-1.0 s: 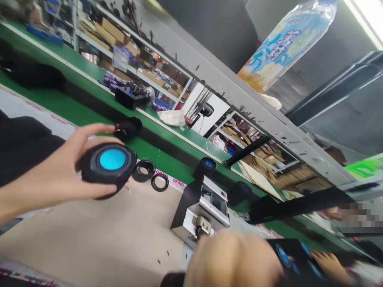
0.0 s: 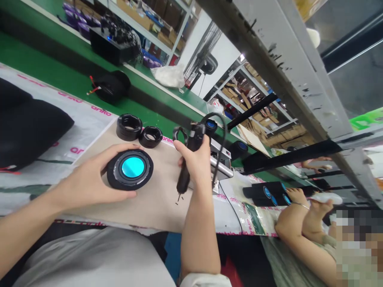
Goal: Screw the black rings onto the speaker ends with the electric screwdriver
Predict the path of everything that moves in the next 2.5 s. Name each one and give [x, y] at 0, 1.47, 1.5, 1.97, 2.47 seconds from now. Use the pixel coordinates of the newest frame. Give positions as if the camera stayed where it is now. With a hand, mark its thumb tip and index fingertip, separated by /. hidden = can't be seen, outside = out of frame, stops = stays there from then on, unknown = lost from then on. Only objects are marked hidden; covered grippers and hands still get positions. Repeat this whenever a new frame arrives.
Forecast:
black cylindrical speaker with blue end: [130, 170] [149, 172] [150, 172] [148, 172] [169, 173]
black electric screwdriver: [190, 159] [179, 168] [179, 169] [194, 178] [300, 208]
black plastic ring: [180, 136] [151, 171] [152, 171] [149, 171] [166, 169]
left hand: [135, 186]/[136, 147] [152, 191]/[157, 148] [152, 192]/[157, 148] [159, 189]/[157, 152] [174, 178]/[177, 151]
right hand: [173, 141]/[191, 135] [154, 189]/[169, 150] [153, 189]/[168, 150] [174, 181]/[185, 156] [327, 205]/[295, 193]

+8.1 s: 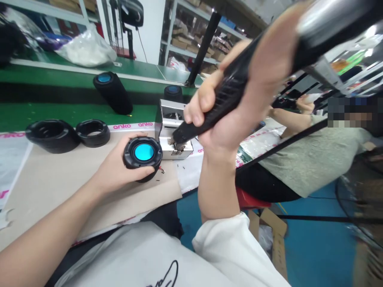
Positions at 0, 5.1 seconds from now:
left hand: [154, 164]/[145, 138] [237, 112]/[259, 119]

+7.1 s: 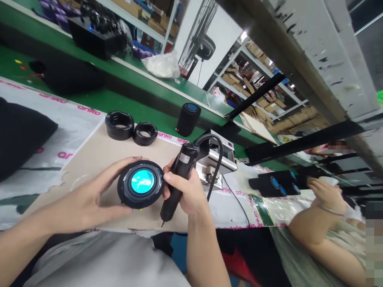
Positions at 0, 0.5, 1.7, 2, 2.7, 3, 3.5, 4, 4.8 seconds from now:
black cylindrical speaker with blue end: [141, 184] [132, 202] [138, 178] [134, 179] [133, 180] [143, 176] [150, 176] [141, 176] [109, 180]
black electric screwdriver: [179, 180] [167, 143] [204, 178] [202, 180] [197, 184] [187, 179] [191, 187] [214, 192] [165, 148]
black plastic ring: hidden [145, 130] [172, 184] [168, 187] [166, 188] [157, 182] [159, 180] [165, 152] [162, 152]
left hand: [135, 203]/[138, 156] [138, 225]/[134, 160] [149, 209]/[158, 155] [148, 208]/[159, 162] [153, 206]/[161, 164] [157, 202]/[162, 159] [160, 204]/[161, 159] [151, 199]/[153, 159] [118, 200]/[124, 157]
right hand: [161, 174]/[166, 173] [147, 137]/[161, 129] [177, 218]/[187, 157] [174, 226]/[185, 155] [172, 220]/[181, 159] [166, 211]/[171, 160] [157, 202]/[186, 171] [187, 189]/[201, 172] [161, 162]/[166, 147]

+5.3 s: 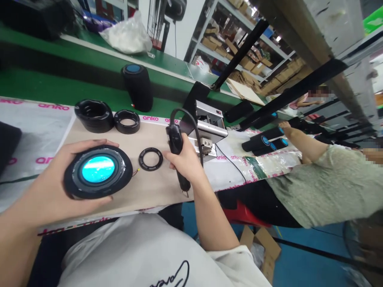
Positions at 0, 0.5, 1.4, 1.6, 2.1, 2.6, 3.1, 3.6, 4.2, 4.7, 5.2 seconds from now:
black cylindrical speaker with blue end: [98, 171] [95, 171] [91, 160] [106, 168] [121, 164] stops
black electric screwdriver: [178, 155] [158, 158] [100, 166] [143, 145] [155, 148] [157, 152] [151, 148] [153, 150] [155, 150] [164, 152] [161, 148]
black plastic ring: [150, 159] [148, 160] [116, 164] [102, 166] [119, 163] [121, 163] [120, 164] [119, 164] [120, 165] stops
left hand: [113, 187]/[105, 141] [109, 186]/[104, 144] [119, 184]/[89, 118] [119, 189]/[94, 123] [137, 186]/[113, 121] [137, 189]/[121, 131] [134, 185]/[120, 133] [135, 183]/[124, 136] [131, 195]/[122, 136] [138, 191]/[127, 140] [137, 188]/[120, 136]
right hand: [163, 152]/[171, 142] [168, 169]/[161, 156] [116, 182]/[85, 158] [115, 190]/[110, 129] [127, 184]/[132, 139] [131, 184]/[128, 140] [131, 183]/[126, 139] [130, 182]/[131, 137] [130, 183]/[135, 141] [133, 189]/[136, 141] [136, 183]/[137, 144]

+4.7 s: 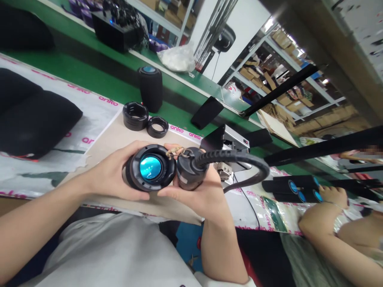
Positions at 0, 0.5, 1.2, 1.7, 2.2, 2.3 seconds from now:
black electric screwdriver: [191, 168] [187, 162] [180, 165] [183, 161] [187, 167] [184, 168]
left hand: [154, 196]/[161, 146] [153, 192]/[155, 140] [151, 196]/[157, 143] [152, 192]/[157, 144] [149, 210]/[154, 143] [151, 206]/[159, 147]
right hand: [154, 193]/[170, 150] [156, 188]/[167, 151] [154, 189]/[161, 148] [154, 187]/[164, 147] [156, 193]/[164, 149] [157, 193]/[164, 150]

